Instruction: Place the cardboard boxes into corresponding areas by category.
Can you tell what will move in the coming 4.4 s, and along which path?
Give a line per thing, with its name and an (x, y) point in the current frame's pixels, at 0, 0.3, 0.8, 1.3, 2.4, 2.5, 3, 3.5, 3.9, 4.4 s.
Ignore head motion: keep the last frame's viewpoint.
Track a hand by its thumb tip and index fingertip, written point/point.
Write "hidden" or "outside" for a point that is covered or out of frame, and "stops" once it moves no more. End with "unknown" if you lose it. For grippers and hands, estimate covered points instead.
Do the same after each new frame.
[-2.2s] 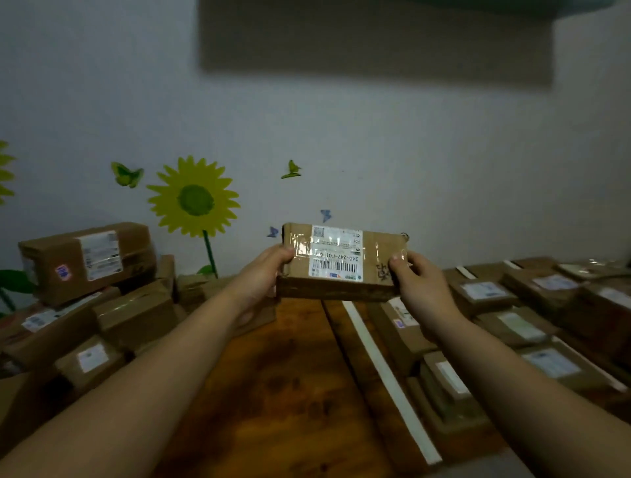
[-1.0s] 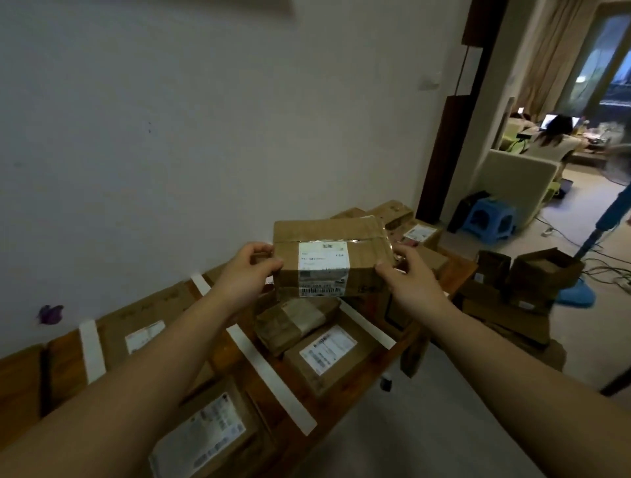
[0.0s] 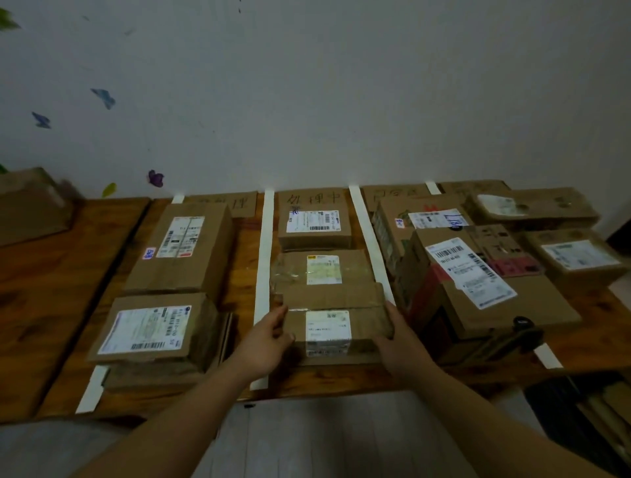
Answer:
left hand: (294, 331)/(289, 302) (244, 302)/(235, 272) outside outside outside outside outside outside outside outside
right hand: (371, 330)/(386, 294) (334, 289)/(342, 275) (3, 252)/(39, 221) outside outside outside outside outside outside outside

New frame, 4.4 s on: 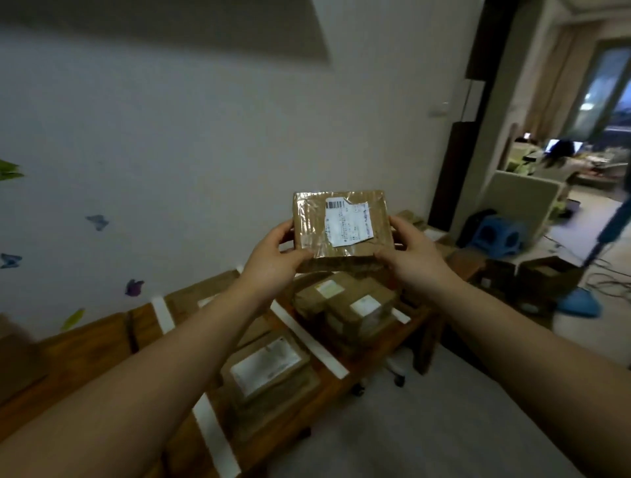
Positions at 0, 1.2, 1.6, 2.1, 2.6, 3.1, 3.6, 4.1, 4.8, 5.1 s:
small taped box with torn label: (342, 229) (332, 243) (332, 272) stops
left hand: (316, 244)/(305, 213) (319, 252)/(311, 243) (327, 279)/(318, 273) (308, 265)/(290, 260) (45, 410)/outside outside outside outside outside outside
right hand: (367, 242)/(376, 208) (345, 239)/(344, 236) (340, 272)/(338, 271) (322, 253)/(312, 243) (153, 314)/(142, 296) outside outside outside outside outside

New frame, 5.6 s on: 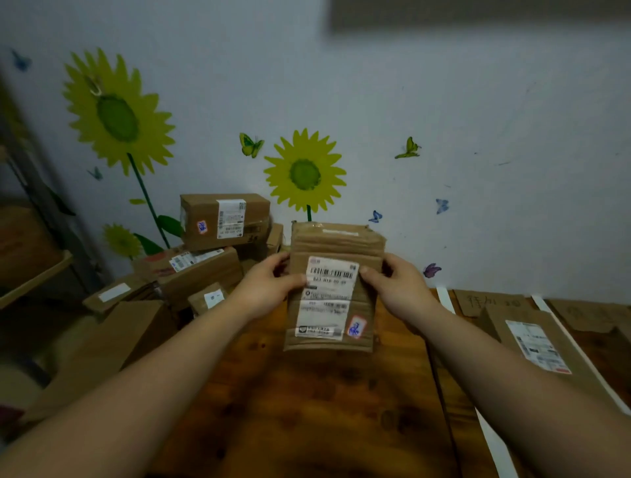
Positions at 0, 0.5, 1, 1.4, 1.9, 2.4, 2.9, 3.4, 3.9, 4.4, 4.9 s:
cardboard box with red-edged sticker: (333, 288) (344, 240) (405, 248) (568, 318) outside (571, 274) (560, 342) (560, 343) (572, 346) stops
large flat cardboard box: (104, 355) (104, 355) (104, 355) (104, 355) (104, 355) (104, 355) (104, 355) (104, 355) (104, 355) (104, 355) (119, 373)
left hand: (305, 273)/(296, 251) (294, 236)/(297, 228) (359, 253)/(365, 236) (531, 324)/(539, 292) outside/(582, 298) (571, 274)/(538, 241) (572, 343)/(541, 313) (572, 340)/(534, 310) (359, 316)/(330, 289) (81, 366)/(55, 342) (86, 361)/(61, 352)
right hand: (362, 264)/(359, 255) (383, 236)/(380, 216) (453, 267)/(455, 242) outside outside outside outside outside/(630, 320) (442, 296)/(436, 280) (200, 323)/(210, 302) (123, 365)/(144, 341)

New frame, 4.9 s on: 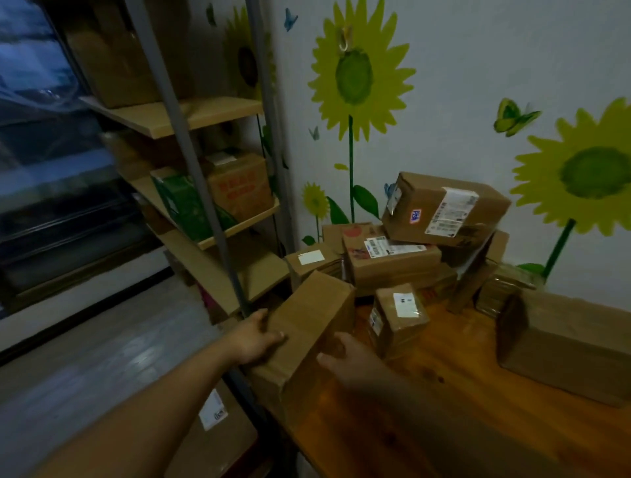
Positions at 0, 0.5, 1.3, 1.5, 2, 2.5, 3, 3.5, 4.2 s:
large flat cardboard box: (301, 340) (310, 368) outside outside outside outside hidden hidden hidden
left hand: (288, 332)/(269, 307) (300, 380)/(302, 369) outside outside outside outside/(623, 320) unknown
right hand: (316, 352)/(333, 328) (310, 379)/(335, 353) outside outside outside outside unknown

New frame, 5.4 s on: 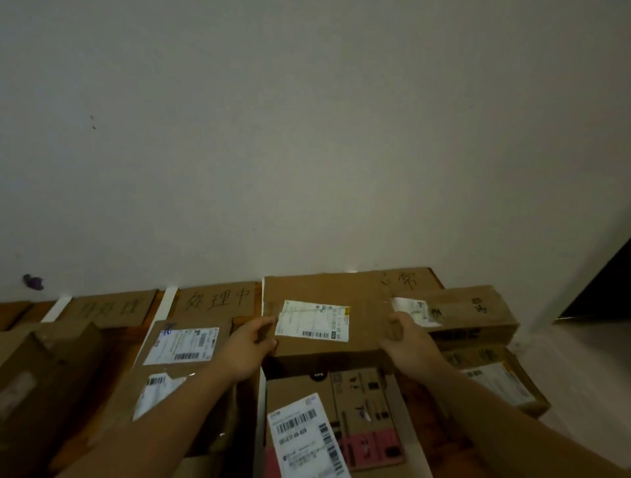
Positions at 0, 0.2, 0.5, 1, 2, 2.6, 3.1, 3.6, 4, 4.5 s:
large flat cardboard box: (330, 317) (329, 321) (354, 318) stops
left hand: (274, 337)/(275, 314) (279, 343)/(277, 317) (184, 334)/(174, 299) outside outside outside outside outside outside unknown
right hand: (381, 338)/(384, 318) (379, 338)/(384, 317) (268, 314)/(281, 286) outside outside outside outside outside outside unknown

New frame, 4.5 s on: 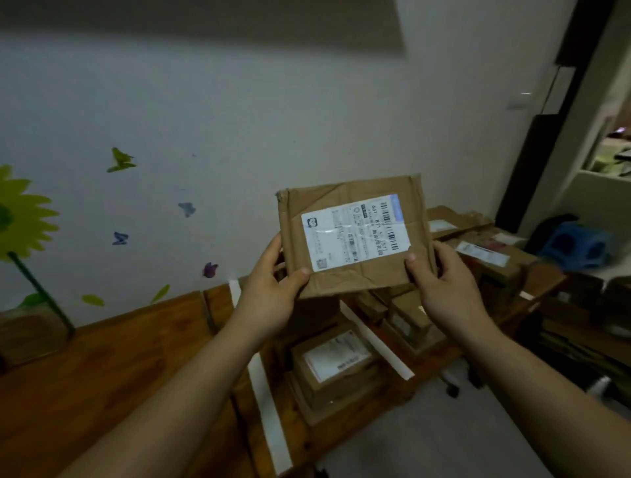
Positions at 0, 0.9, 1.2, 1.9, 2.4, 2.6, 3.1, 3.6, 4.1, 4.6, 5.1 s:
cardboard box with purple-marked label: (355, 237) (326, 331) (325, 330) hidden hidden hidden hidden (325, 335) (325, 335) (325, 335) hidden
small narrow crumpled cardboard box: outside outside outside outside outside outside outside outside (141, 311) (422, 272) (489, 241)
left hand: (310, 261)/(301, 222) (316, 344)/(291, 312) (310, 345)/(295, 312) outside outside outside outside outside (53, 379)/(41, 299) (437, 303)/(409, 247) (495, 248)/(481, 223)
right hand: (409, 248)/(411, 238) (362, 314)/(361, 294) (346, 320)/(347, 304) outside outside outside outside outside (146, 312)/(137, 283) (464, 296)/(463, 270) (519, 245)/(509, 234)

